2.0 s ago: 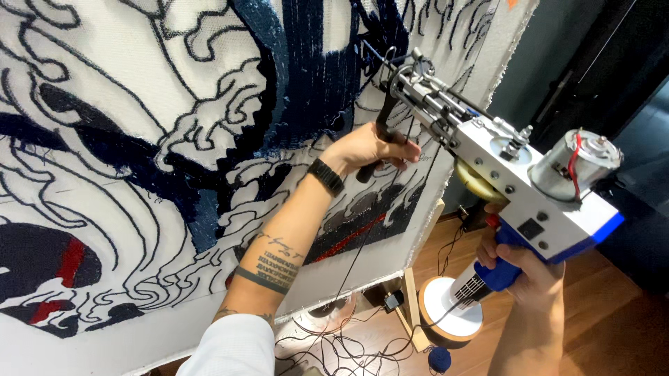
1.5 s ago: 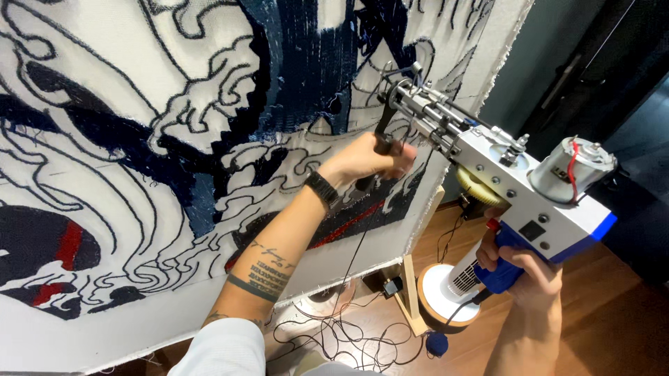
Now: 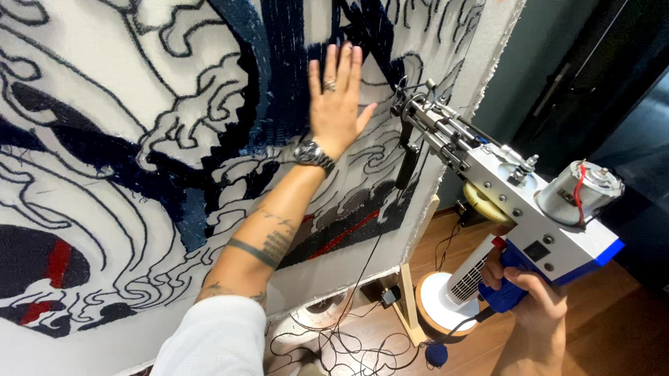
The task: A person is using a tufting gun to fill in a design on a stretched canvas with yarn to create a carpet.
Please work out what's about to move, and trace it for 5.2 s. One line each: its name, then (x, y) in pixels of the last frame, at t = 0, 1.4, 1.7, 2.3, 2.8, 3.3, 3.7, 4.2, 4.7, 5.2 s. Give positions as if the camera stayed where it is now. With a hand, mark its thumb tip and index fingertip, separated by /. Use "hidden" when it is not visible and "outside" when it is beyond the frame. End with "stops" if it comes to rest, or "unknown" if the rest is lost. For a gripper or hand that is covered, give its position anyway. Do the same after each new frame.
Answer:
white and blue tufting gun: (506, 198) (499, 203) (489, 205) (487, 206) (485, 205) (477, 198) (459, 175) (444, 165) stops
left hand: (383, 103)/(357, 50) (406, 179)/(402, 178) (400, 178)/(393, 181) (392, 187)/(390, 188) (388, 193)/(383, 201) (385, 183)/(372, 194) (351, 167)/(345, 174) (346, 162)/(344, 169) stops
right hand: (514, 271)/(505, 242) (509, 273)/(492, 242) (501, 272)/(485, 238) (498, 273)/(488, 236) (497, 276)/(479, 249) (489, 272)/(474, 243) (465, 243)/(452, 211) (449, 234)/(437, 203) (445, 240)/(438, 206) (443, 236)/(441, 210)

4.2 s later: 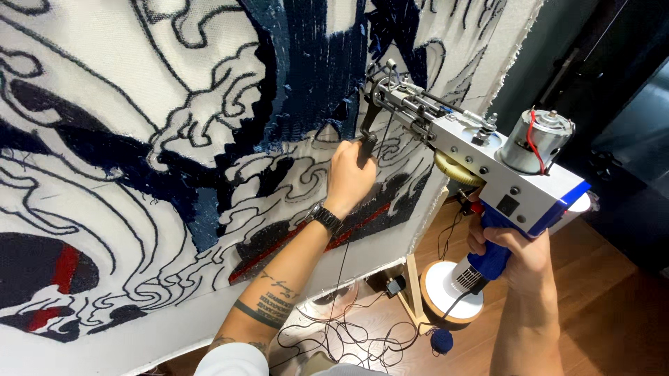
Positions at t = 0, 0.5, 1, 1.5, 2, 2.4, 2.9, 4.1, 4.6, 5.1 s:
white and blue tufting gun: (478, 161) (473, 164) (472, 160) (459, 152) (445, 145) (456, 146) (449, 141) (458, 126) (462, 119) (465, 111)
left hand: (367, 158)/(365, 166) (367, 159)/(366, 164) (369, 156)/(367, 162) (357, 152)/(355, 145) (352, 132)/(346, 138) (355, 129)/(346, 140) (354, 126)/(346, 139) (358, 110)/(350, 118) (359, 103)/(353, 107) (360, 91)/(354, 94)
right hand: (488, 234)/(472, 201) (483, 240)/(472, 204) (480, 236)/(476, 208) (457, 220)/(456, 213) (443, 202)/(444, 216) (441, 202)/(439, 190) (437, 203)/(433, 189) (448, 191)/(442, 176) (449, 185)/(445, 172) (452, 175)/(449, 164)

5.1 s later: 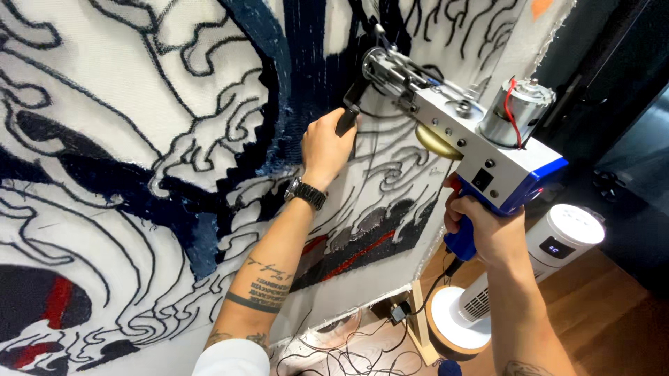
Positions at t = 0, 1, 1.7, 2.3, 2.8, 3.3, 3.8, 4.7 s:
white and blue tufting gun: (461, 140) (499, 160) (517, 173) (517, 177) (507, 170) (497, 159) (489, 156) (461, 146)
left hand: (357, 121)/(351, 124) (399, 150)/(401, 142) (405, 147)/(390, 146) (399, 166)/(392, 172) (395, 167)/(389, 173) (391, 163)/(385, 169) (392, 161)/(384, 171) (375, 131)/(373, 128)
right hand: (451, 204)/(447, 193) (498, 234)/(489, 200) (518, 245)/(513, 213) (519, 253)/(522, 211) (514, 245)/(502, 210) (504, 232)/(496, 204) (498, 228)/(499, 193) (456, 212)/(449, 196)

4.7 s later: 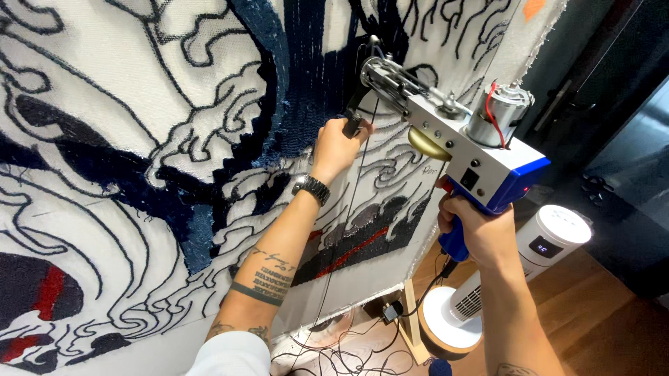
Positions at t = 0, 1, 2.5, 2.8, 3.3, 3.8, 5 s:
white and blue tufting gun: (451, 141) (471, 150) (508, 194) (505, 193) (501, 185) (512, 204) (528, 236)
left hand: (369, 127)/(367, 124) (383, 125)/(373, 139) (396, 174)/(374, 190) (388, 178)/(376, 196) (385, 182)/(383, 161) (362, 160)/(356, 142) (370, 159)/(372, 157)
right hand: (444, 203)/(437, 188) (465, 213)/(467, 180) (514, 265)/(498, 231) (517, 258)/(495, 229) (528, 253)/(494, 232) (536, 268)/(512, 260) (554, 306)/(518, 281)

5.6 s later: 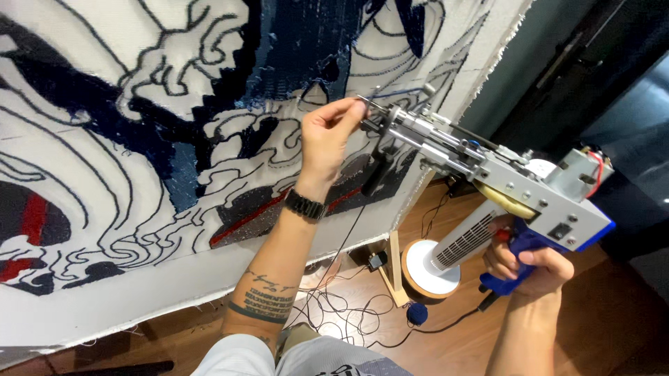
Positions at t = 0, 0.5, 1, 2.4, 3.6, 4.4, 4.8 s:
white and blue tufting gun: (512, 193) (489, 179) (456, 176) (489, 193) (496, 132) (453, 101) (447, 107)
left hand: (363, 107)/(364, 97) (329, 104)/(331, 94) (312, 125)/(313, 122) (377, 168)/(379, 166) (362, 119)/(357, 107) (342, 86)/(335, 87) (339, 86)/(332, 88)
right hand: (528, 260)/(490, 228) (508, 239)/(471, 211) (463, 208)/(459, 203) (493, 228)/(490, 213) (486, 181)/(498, 178) (432, 146)/(439, 141) (423, 174)/(430, 157)

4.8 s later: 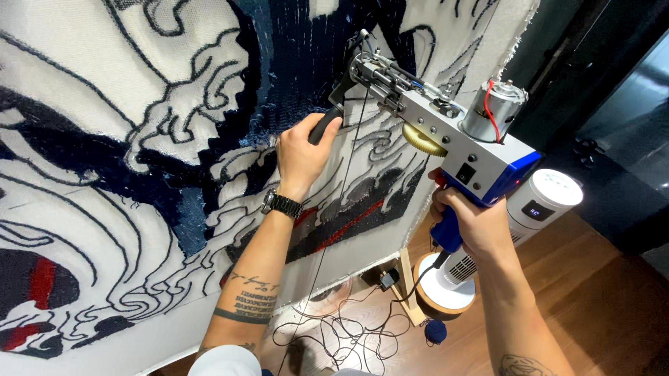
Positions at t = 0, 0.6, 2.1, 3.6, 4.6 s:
white and blue tufting gun: (446, 134) (449, 127) (521, 158) (502, 152) (481, 138)
left hand: (337, 122)/(330, 124) (337, 113)/(328, 116) (406, 134)/(386, 152) (392, 161)/(383, 167) (387, 152)/(376, 161)
right hand: (432, 201)/(437, 183) (438, 188)/(435, 175) (514, 223)/(516, 194) (502, 222)/(509, 189) (484, 209)/(487, 176)

